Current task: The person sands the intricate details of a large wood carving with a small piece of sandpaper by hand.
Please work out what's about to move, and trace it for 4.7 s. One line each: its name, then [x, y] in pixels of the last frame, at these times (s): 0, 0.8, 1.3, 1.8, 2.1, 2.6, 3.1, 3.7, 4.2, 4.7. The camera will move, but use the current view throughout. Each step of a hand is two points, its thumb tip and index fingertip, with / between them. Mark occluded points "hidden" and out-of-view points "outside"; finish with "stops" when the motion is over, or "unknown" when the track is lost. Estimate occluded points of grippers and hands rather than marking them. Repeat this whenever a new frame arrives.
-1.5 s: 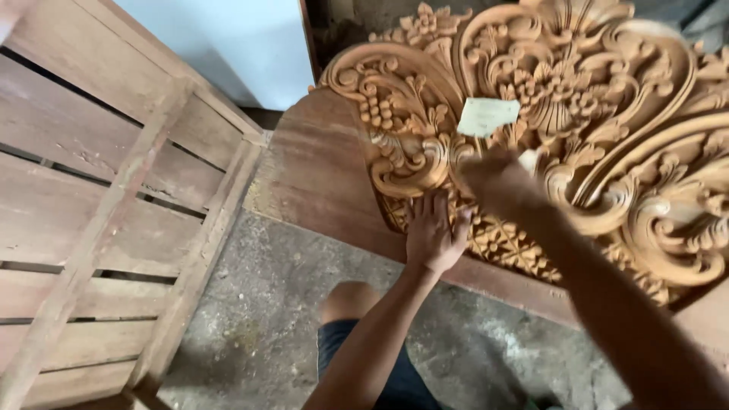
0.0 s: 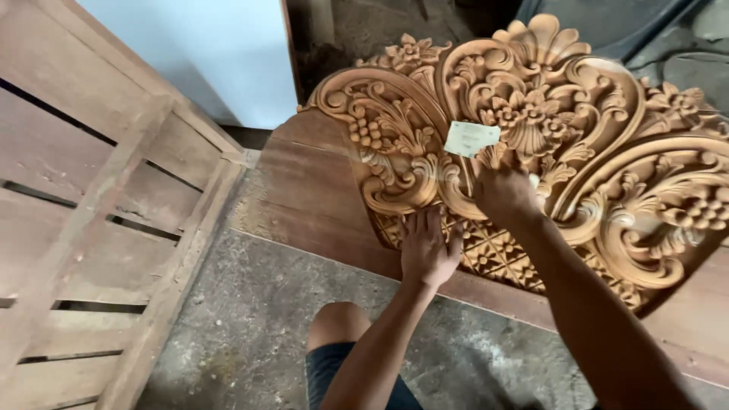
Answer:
small piece of sandpaper: [532, 182] [607, 338] [621, 389] [602, 253] [619, 253] [620, 262] hidden hidden hidden hidden
left hand: [457, 228]/[438, 209] [558, 333]/[536, 294] [643, 339]/[645, 326] [623, 271]/[591, 270] [627, 288]/[639, 280] [618, 276]/[629, 264] [626, 275]/[632, 261] [628, 261]/[632, 255] [626, 263]/[635, 256] [615, 274]/[631, 266]
right hand: [480, 163]/[487, 164] [631, 353]/[610, 345] [685, 346]/[673, 339] [706, 357]/[705, 343] [667, 344]/[668, 326] [668, 339]/[668, 317] [660, 338]/[659, 313] [642, 326]/[644, 306] [642, 322]/[646, 301] [649, 324]/[651, 303]

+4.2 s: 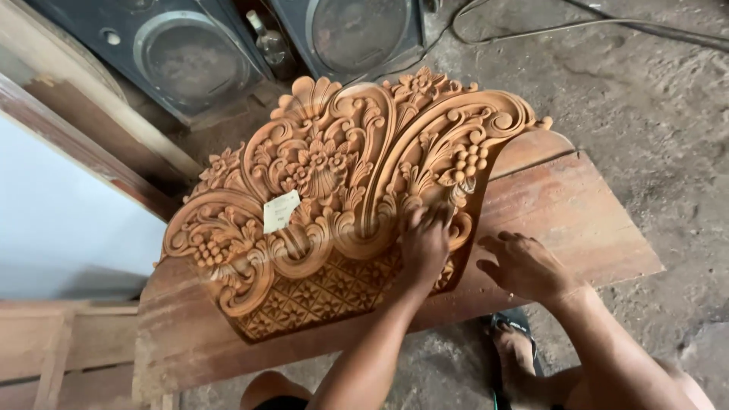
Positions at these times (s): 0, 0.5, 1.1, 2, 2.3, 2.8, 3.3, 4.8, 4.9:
left hand: [444, 224]/[448, 214] [447, 235]/[456, 221] [446, 189]/[450, 184] [462, 175]/[463, 183] [460, 178]/[457, 185] [467, 189]/[467, 182] [470, 181]/[450, 197] [444, 242]/[449, 233] [439, 247]/[445, 234]

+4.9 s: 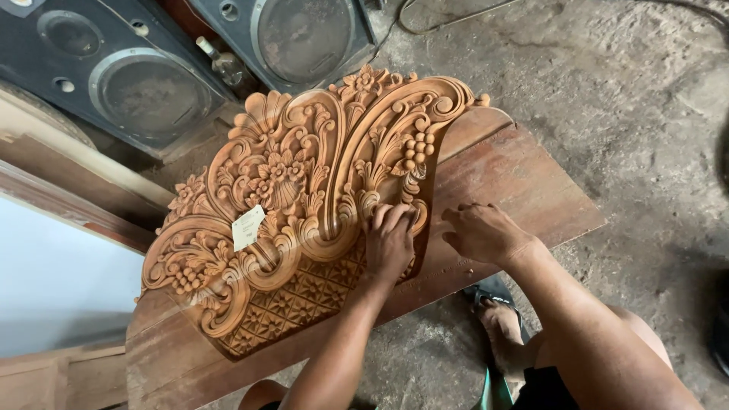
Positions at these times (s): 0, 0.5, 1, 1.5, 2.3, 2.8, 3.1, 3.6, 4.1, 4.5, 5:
small piece of sandpaper: hidden [393, 221] hidden hidden hidden [409, 201] [388, 227] [370, 252] [390, 233] [407, 217] [438, 199]
left hand: [409, 229]/[413, 216] [408, 229]/[421, 214] [423, 217]/[420, 190] [433, 211]/[430, 191] [429, 207]/[430, 186] [420, 212]/[437, 199] [390, 239]/[418, 232] [388, 261]/[393, 246] [390, 234]/[390, 218] [389, 233]/[381, 220] [349, 259]/[330, 242]
right hand: [446, 236]/[445, 220] [452, 228]/[451, 212] [449, 226]/[448, 209] [443, 226]/[440, 217] [445, 227]/[442, 209] [456, 221]/[456, 203] [462, 222]/[462, 206] [456, 222]/[455, 195] [440, 262]/[421, 208] [402, 219]/[405, 204] [433, 198]/[439, 187]

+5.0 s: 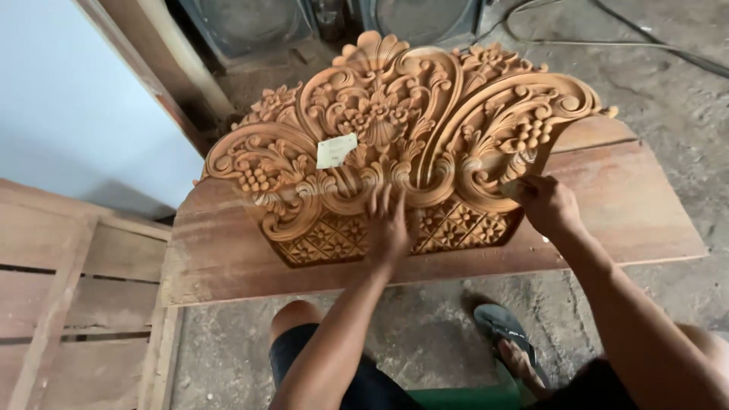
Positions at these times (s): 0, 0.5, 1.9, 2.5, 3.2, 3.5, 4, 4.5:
small piece of sandpaper: [515, 189] hidden [517, 203] [478, 215] [508, 215] hidden hidden hidden
left hand: [418, 212]/[405, 190] [414, 209]/[393, 182] [414, 207]/[395, 182] [406, 207]/[388, 181] [409, 210]/[390, 185] [407, 207]/[388, 182] stops
right hand: [513, 186]/[517, 179] [497, 199]/[505, 201] [526, 194]/[534, 171] [457, 237]/[487, 199] [494, 224]/[498, 217] [478, 206]/[487, 212] [461, 239]/[468, 234] [446, 204]/[463, 218]

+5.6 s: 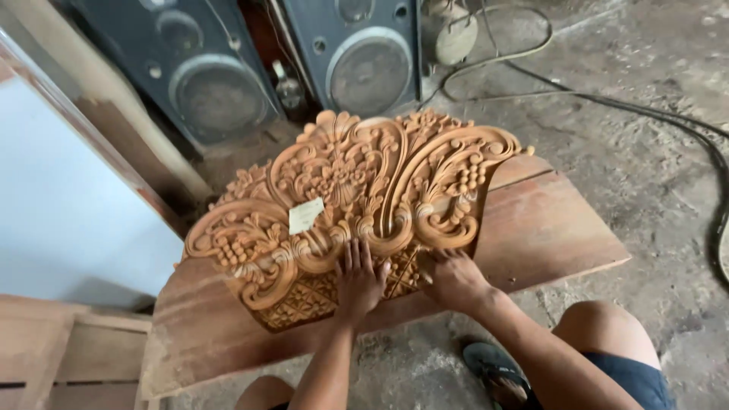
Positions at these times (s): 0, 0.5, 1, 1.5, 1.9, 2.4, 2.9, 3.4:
small piece of sandpaper: [426, 269] [428, 234] [424, 201] hidden hidden hidden hidden [382, 225]
left hand: [386, 263]/[363, 241] [422, 250]/[423, 242] [435, 237]/[421, 209] [397, 227]/[393, 231] [398, 206]/[399, 208] [408, 198]/[407, 197] [411, 179]/[412, 170] [382, 241]/[383, 225]
right hand: [424, 283]/[422, 258] [427, 255]/[438, 206] [428, 218]/[427, 225] [451, 223]/[448, 214] [455, 225]/[454, 217] [453, 234]/[452, 229] [455, 240]/[453, 234] [452, 243]/[450, 236]

